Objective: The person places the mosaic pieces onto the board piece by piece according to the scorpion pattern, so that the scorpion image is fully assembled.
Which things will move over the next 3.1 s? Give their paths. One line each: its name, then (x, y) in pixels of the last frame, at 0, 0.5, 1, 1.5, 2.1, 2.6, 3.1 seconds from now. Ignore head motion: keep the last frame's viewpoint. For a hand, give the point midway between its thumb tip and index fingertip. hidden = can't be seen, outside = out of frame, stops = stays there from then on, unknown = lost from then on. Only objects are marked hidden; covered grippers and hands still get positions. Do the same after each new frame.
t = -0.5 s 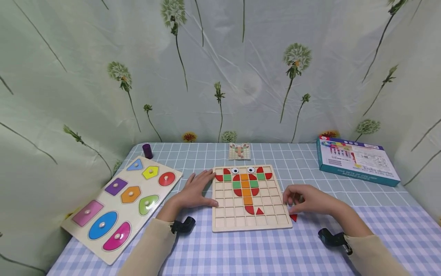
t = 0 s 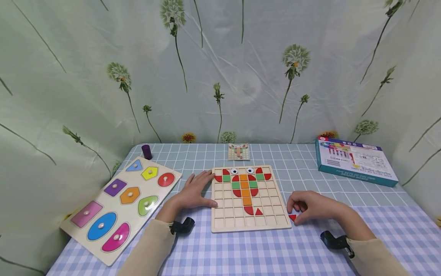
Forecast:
red triangular mosaic piece: (293, 217) (291, 212) (288, 202) (279, 202) (263, 213) (260, 218) (260, 218)
right hand: (290, 218) (289, 215) (286, 206) (276, 205) (262, 217) (258, 221) (258, 220)

